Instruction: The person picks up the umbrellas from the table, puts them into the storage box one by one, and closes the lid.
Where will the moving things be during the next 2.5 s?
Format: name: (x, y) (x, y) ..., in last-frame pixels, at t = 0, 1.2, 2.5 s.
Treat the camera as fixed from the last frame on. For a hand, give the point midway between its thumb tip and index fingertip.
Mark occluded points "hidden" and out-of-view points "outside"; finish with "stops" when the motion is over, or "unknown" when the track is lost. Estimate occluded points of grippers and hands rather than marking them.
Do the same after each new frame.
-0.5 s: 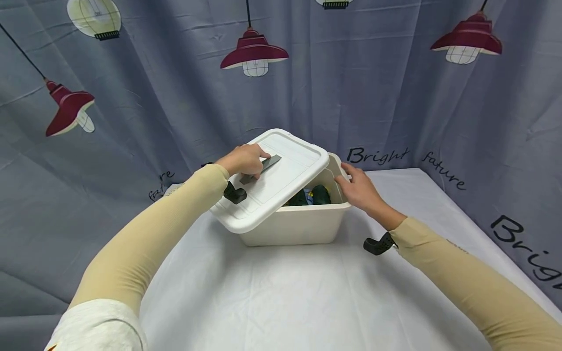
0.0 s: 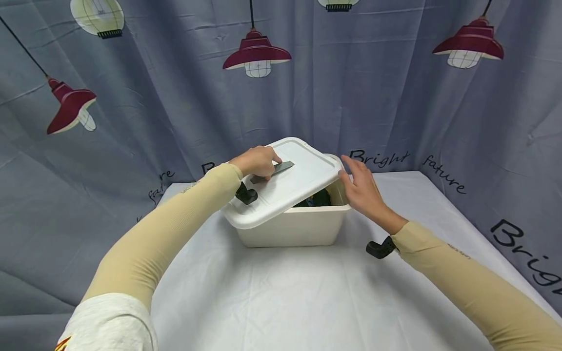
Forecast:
left hand: (282, 169) (236, 192) (242, 175)
right hand: (349, 163) (334, 174) (342, 198)

